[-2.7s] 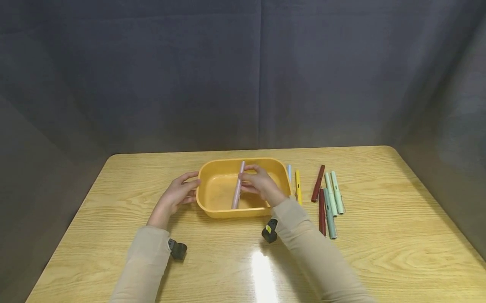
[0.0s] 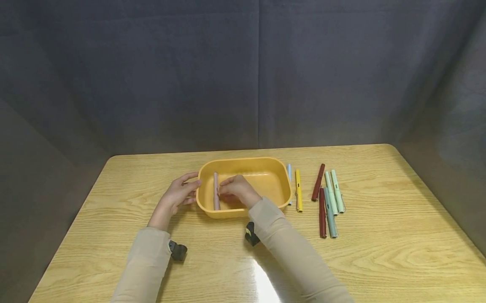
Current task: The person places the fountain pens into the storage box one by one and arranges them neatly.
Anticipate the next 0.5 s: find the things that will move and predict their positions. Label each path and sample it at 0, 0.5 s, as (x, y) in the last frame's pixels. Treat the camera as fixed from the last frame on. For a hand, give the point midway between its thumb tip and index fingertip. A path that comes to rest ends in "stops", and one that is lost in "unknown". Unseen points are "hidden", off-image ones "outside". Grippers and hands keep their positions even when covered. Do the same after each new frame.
right hand: (221, 187) (232, 176)

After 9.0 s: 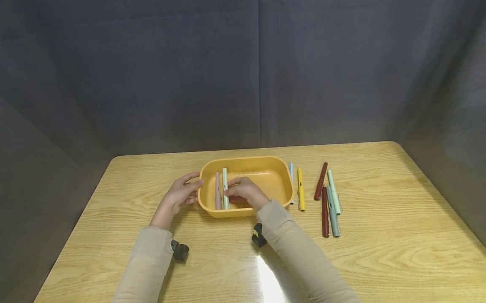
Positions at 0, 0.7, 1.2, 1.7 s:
right hand: (227, 187) (228, 192) (228, 186) (237, 172)

